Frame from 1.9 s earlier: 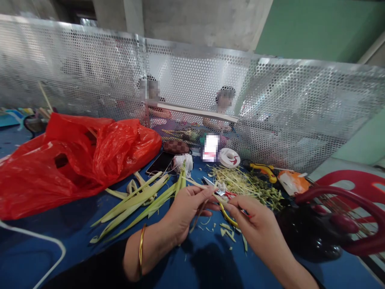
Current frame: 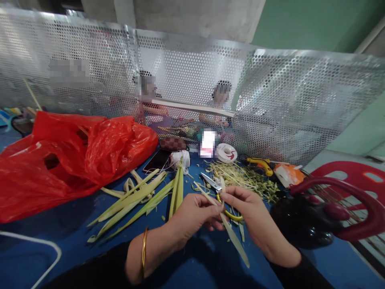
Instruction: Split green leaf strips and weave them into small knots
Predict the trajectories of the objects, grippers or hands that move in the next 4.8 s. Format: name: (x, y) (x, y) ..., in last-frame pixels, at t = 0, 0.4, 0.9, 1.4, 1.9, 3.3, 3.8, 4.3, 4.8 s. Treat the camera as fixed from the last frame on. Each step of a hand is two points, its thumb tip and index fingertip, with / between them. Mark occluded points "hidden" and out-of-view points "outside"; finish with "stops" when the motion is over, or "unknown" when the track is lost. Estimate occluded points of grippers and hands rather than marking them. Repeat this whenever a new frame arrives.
pale green leaf strip knot: (221, 206) (221, 206) (214, 196) (217, 201) (222, 195) (217, 202) (218, 205) (216, 210) (206, 194)
left hand: (226, 204)/(225, 210) (222, 201)/(224, 211) (213, 190)/(218, 197) (220, 204)/(224, 204) (210, 182)/(212, 188) (219, 211)/(221, 207) (226, 209)/(227, 215) (223, 221)/(228, 230) (212, 192)/(212, 192)
right hand: (222, 192)/(223, 200) (225, 188)/(226, 195) (220, 196)/(218, 202) (219, 196)/(217, 199) (228, 190)/(229, 195) (217, 198)/(218, 204) (216, 198)/(217, 204) (212, 203)/(217, 210) (208, 226)/(198, 223)

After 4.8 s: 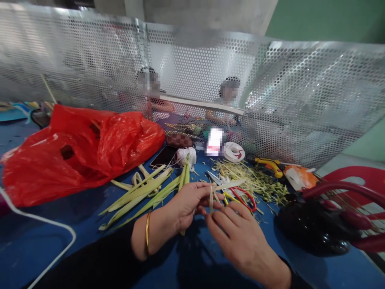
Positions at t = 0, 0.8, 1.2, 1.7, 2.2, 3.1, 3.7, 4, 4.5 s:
pale green leaf strip knot: (213, 191) (223, 202) (220, 198) (221, 195) (221, 193) (219, 195) (227, 203) stops
left hand: (219, 190)/(218, 190) (225, 202)/(226, 202) (221, 193)/(222, 195) (220, 195)/(222, 193) (229, 196)/(222, 196) (222, 194)/(222, 197) (234, 204)/(232, 213) (237, 205)/(236, 211) (235, 210)/(233, 217)
right hand: (214, 223)/(204, 219) (210, 225)/(203, 219) (232, 196)/(228, 198) (227, 193)/(226, 196) (227, 195)/(225, 200) (224, 214)/(213, 213) (231, 196)/(231, 205) (231, 195)/(233, 206) (229, 195)/(233, 210)

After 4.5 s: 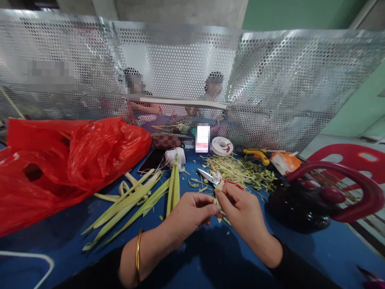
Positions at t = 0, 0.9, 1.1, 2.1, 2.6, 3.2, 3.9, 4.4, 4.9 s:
pale green leaf strip knot: (217, 201) (214, 193) (215, 194) (213, 196) (212, 197) (213, 206) (219, 212) stops
left hand: (223, 206)/(223, 213) (213, 194)/(211, 195) (216, 196)/(215, 198) (218, 200)/(218, 198) (219, 204)/(221, 205) (214, 213)/(217, 220) (213, 215)/(214, 226) (211, 215)/(210, 225) (215, 217)/(219, 220)
right hand: (217, 192)/(223, 206) (226, 187)/(220, 192) (225, 187)/(220, 186) (216, 195)/(219, 203) (214, 198)/(215, 197) (213, 201)/(217, 208) (214, 199)/(220, 204) (215, 193)/(219, 201) (215, 195)/(215, 192)

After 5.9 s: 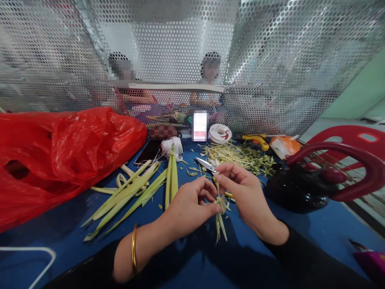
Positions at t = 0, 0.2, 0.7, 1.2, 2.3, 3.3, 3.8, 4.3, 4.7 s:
pale green leaf strip knot: (220, 204) (219, 205) (219, 199) (218, 197) (209, 184) (206, 183) (202, 180) (200, 172) (205, 176)
left hand: (223, 210)/(217, 199) (224, 209)/(221, 208) (222, 201)/(227, 202) (221, 195)/(225, 197) (213, 187)/(212, 187) (210, 180)/(208, 187) (212, 183)/(208, 184) (204, 174)/(204, 169) (214, 181)/(210, 174)
right hand: (215, 176)/(217, 173) (216, 174)/(219, 171) (223, 167)/(226, 167) (223, 166)/(226, 167) (212, 174)/(216, 186) (214, 175)/(214, 183) (216, 182)/(217, 188) (211, 190)/(210, 187) (209, 188)/(210, 192)

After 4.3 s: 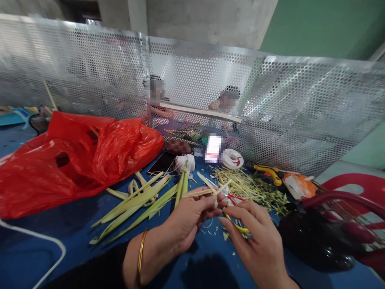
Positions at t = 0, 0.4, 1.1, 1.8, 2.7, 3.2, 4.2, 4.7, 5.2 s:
pale green leaf strip knot: (216, 195) (220, 200) (220, 202) (216, 199) (216, 202) (227, 219) (227, 240) (225, 215) (227, 220)
left hand: (221, 197)/(220, 193) (232, 207)/(227, 199) (225, 206)/(221, 203) (222, 202)/(218, 199) (225, 201)/(221, 205) (237, 227)/(227, 229) (233, 251)/(234, 256) (229, 205)/(235, 223) (237, 226)/(233, 237)
right hand: (226, 217)/(225, 213) (222, 214)/(223, 218) (219, 217)/(220, 225) (221, 219)/(221, 225) (228, 213)/(227, 221) (224, 207)/(228, 220) (221, 217)/(223, 225) (239, 194)/(237, 201) (227, 207)/(230, 219)

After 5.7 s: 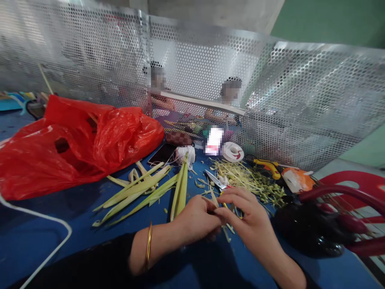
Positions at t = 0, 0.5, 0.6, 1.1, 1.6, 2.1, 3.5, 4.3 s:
pale green leaf strip knot: (217, 206) (217, 209) (217, 203) (215, 194) (216, 195) (221, 200) (218, 194) (224, 200)
left hand: (228, 219)/(222, 230) (226, 233)/(224, 240) (228, 224)/(226, 233) (227, 195)/(222, 200) (228, 197)/(221, 203) (224, 192)/(227, 208) (225, 193)/(224, 197) (227, 200)/(227, 203)
right hand: (221, 204)/(220, 203) (220, 207)/(218, 215) (223, 203)/(220, 207) (225, 200)/(227, 209) (231, 202)/(234, 214) (228, 193)/(224, 198) (229, 200)/(228, 208) (225, 195)/(223, 198)

